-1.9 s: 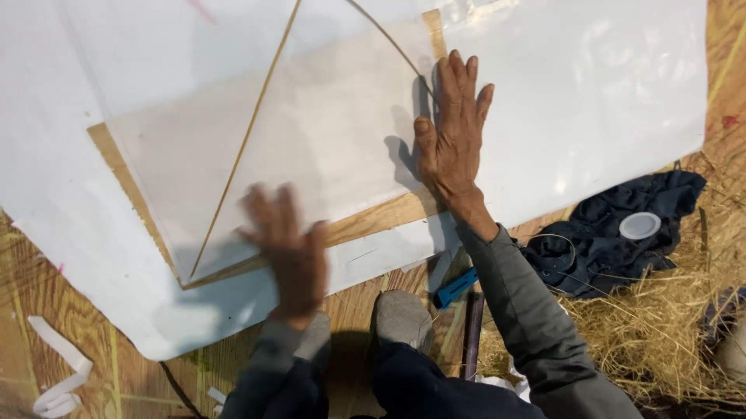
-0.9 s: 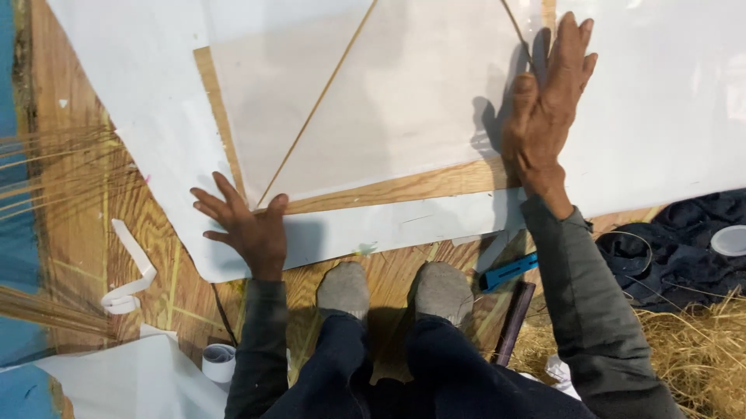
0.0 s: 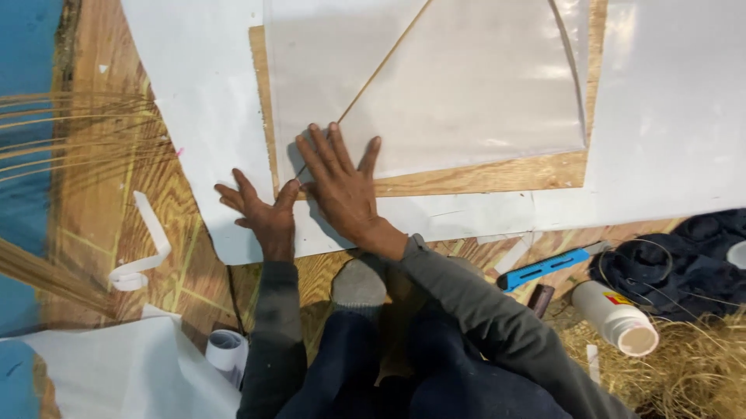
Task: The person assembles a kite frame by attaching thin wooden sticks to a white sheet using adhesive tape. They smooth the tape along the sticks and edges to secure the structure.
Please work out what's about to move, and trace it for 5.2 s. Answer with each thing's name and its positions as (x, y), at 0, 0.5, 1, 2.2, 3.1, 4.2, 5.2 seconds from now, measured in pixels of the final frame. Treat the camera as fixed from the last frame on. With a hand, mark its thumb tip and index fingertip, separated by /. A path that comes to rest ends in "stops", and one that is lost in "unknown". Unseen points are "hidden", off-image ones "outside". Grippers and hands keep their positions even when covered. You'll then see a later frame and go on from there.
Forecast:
translucent white kite with wooden sticks: (407, 30) (407, 30) (407, 30) (415, 14) (427, 11) (480, 41) (482, 34)
left hand: (296, 179)/(231, 172) (294, 184)/(236, 173) (295, 186)/(240, 175) (268, 203)/(248, 193) (288, 200)/(265, 193) (431, 262)/(425, 282) (350, 123)/(345, 131)
right hand: (306, 183)/(296, 139) (503, 144)/(599, 106) (650, 124)/(708, 106) (674, 141)/(672, 110) (599, 180)/(607, 169) (438, 261)/(467, 276) (474, 266)/(491, 249)

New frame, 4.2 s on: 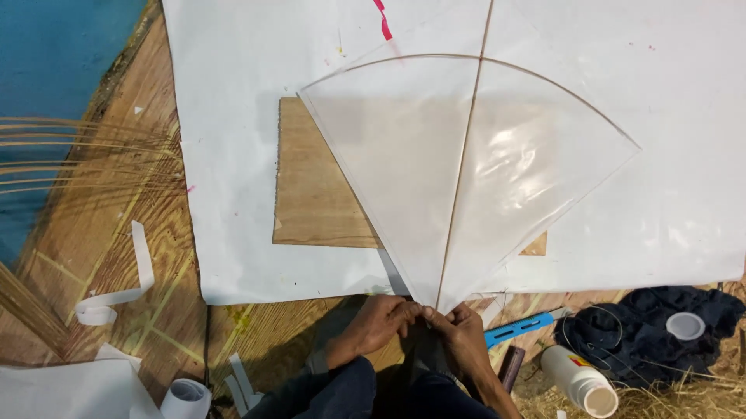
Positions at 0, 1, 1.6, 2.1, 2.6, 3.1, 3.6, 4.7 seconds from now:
translucent white kite with wooden sticks: (469, 128) (469, 124) (391, 109) (374, 93) (380, 94) (384, 95) (384, 95) (389, 99)
blue utility knife: (518, 329) (518, 329) (518, 329) (518, 329) (518, 329) (518, 329) (535, 331) (515, 254)
left hand: (422, 305)/(413, 327) (359, 177)/(354, 183) (344, 228)/(344, 235) (355, 223)/(361, 227) (364, 222)/(370, 225) (451, 238)/(444, 237) (523, 220)/(519, 218) (522, 218)/(520, 214)
right hand: (426, 308)/(451, 324) (457, 315)/(473, 301) (514, 259)/(537, 246) (547, 220)/(550, 206) (538, 224)/(556, 213) (521, 319)/(549, 315) (527, 329)/(553, 332) (501, 266)/(511, 264)

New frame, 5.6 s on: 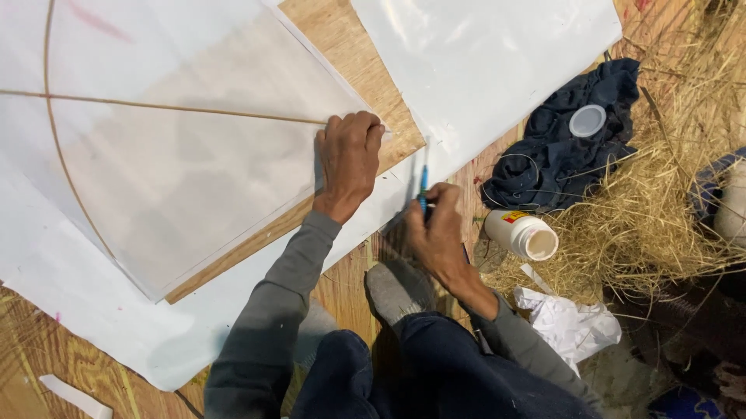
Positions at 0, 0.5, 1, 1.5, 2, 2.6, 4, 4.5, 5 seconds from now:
blue utility knife: (423, 190) (444, 204) (429, 213) stops
left hand: (379, 128)/(379, 128) (365, 162)/(363, 139) (362, 169)/(358, 141) (367, 165)/(366, 144) (364, 163)/(364, 148) (360, 161)/(364, 150) (323, 180)/(318, 186) (323, 181)/(318, 190) (328, 178)/(321, 185)
right hand: (412, 206)/(426, 196) (434, 203)/(452, 188) (386, 148)/(403, 119) (392, 142)/(408, 115) (392, 154)/(397, 116) (391, 141)/(400, 111) (392, 140)/(401, 111) (360, 161)/(396, 115) (385, 140)/(419, 106)

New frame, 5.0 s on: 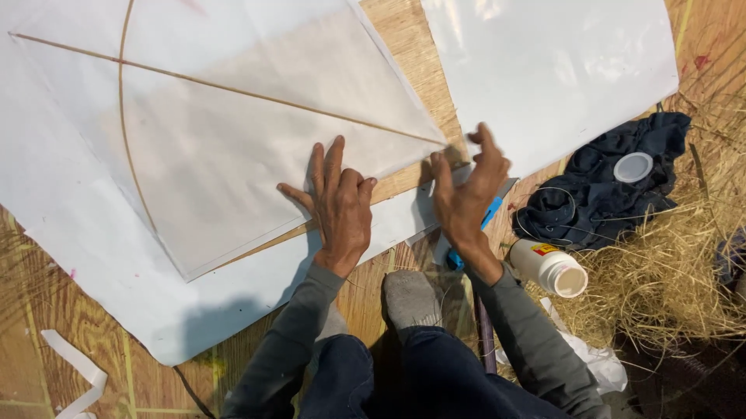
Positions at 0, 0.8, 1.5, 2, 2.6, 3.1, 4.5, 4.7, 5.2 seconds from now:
translucent white kite with wooden sticks: (212, 85) (216, 85) (217, 84) (231, 76) (229, 77) (230, 77) (232, 42) stops
left hand: (372, 180)/(364, 186) (338, 197)/(329, 198) (332, 195)/(325, 201) (358, 177)/(347, 179) (319, 208)/(311, 210) (308, 210)/(301, 215) (311, 205)/(304, 208) (304, 205)/(300, 211) (299, 205)/(296, 214)
right hand: (437, 152)/(481, 125) (395, 187)/(403, 154) (338, 225)/(339, 184) (378, 195)/(389, 150) (374, 195)/(384, 153) (336, 217)/(332, 181) (352, 192)/(349, 147) (353, 191)/(349, 149) (313, 235)/(297, 196)

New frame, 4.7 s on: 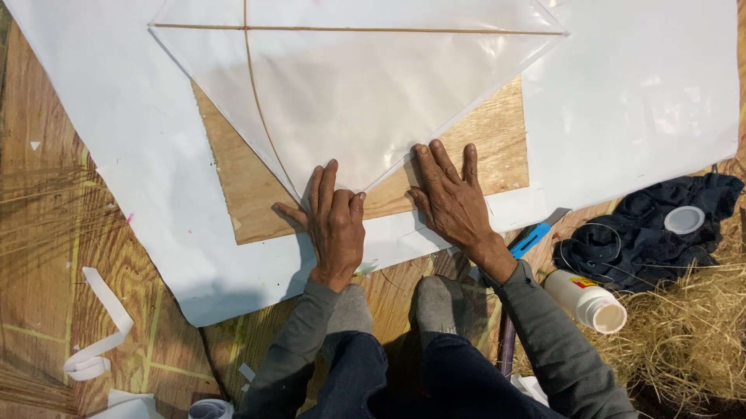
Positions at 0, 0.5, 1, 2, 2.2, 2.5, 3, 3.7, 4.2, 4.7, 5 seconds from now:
left hand: (361, 194)/(355, 199) (357, 193)/(351, 201) (357, 214)/(344, 208) (339, 209)/(333, 205) (331, 214)/(325, 207) (324, 218)/(319, 213) (320, 214)/(317, 214) (317, 211)/(310, 203) stops
right hand: (410, 190)/(416, 148) (364, 224)/(359, 184) (433, 164)/(452, 113) (357, 189)/(332, 160) (354, 185)/(333, 156) (356, 182)/(333, 153) (356, 182)/(337, 151) (345, 221)/(325, 204) (339, 238)/(318, 211) (412, 174)/(432, 109) (372, 197)/(388, 138)

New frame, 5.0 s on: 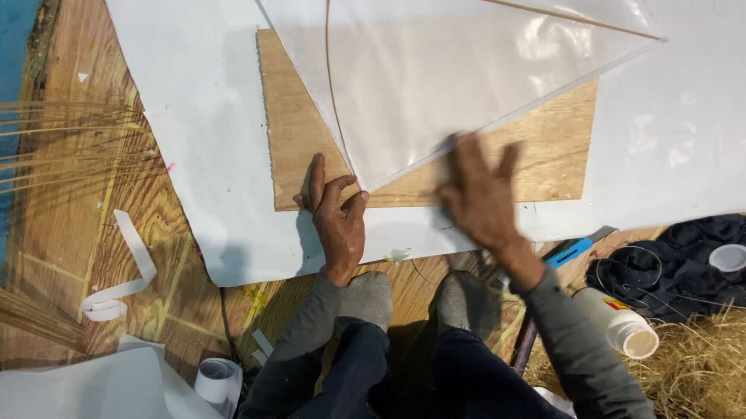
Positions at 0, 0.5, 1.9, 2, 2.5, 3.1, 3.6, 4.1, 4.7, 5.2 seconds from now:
translucent white kite with wooden sticks: (423, 5) (424, 5) (412, 15) (411, 14) (409, 11) (408, 10) (412, 32) (406, 33) (406, 32) (413, 34)
left hand: (363, 193)/(357, 184) (366, 189)/(356, 180) (361, 193)/(361, 174) (422, 207)/(425, 182) (449, 209)/(443, 164) (432, 173)/(439, 153) (418, 192)/(429, 184) (418, 192)/(428, 181) (414, 194)/(428, 185) (451, 201)/(463, 188)
right hand: (428, 184)/(453, 127) (367, 231)/(370, 183) (456, 208)/(471, 171) (454, 203)/(469, 166) (536, 182)/(562, 139) (567, 155)/(580, 121) (558, 185)/(567, 154) (501, 206)/(512, 181) (512, 270)/(501, 244) (579, 199)/(603, 167)

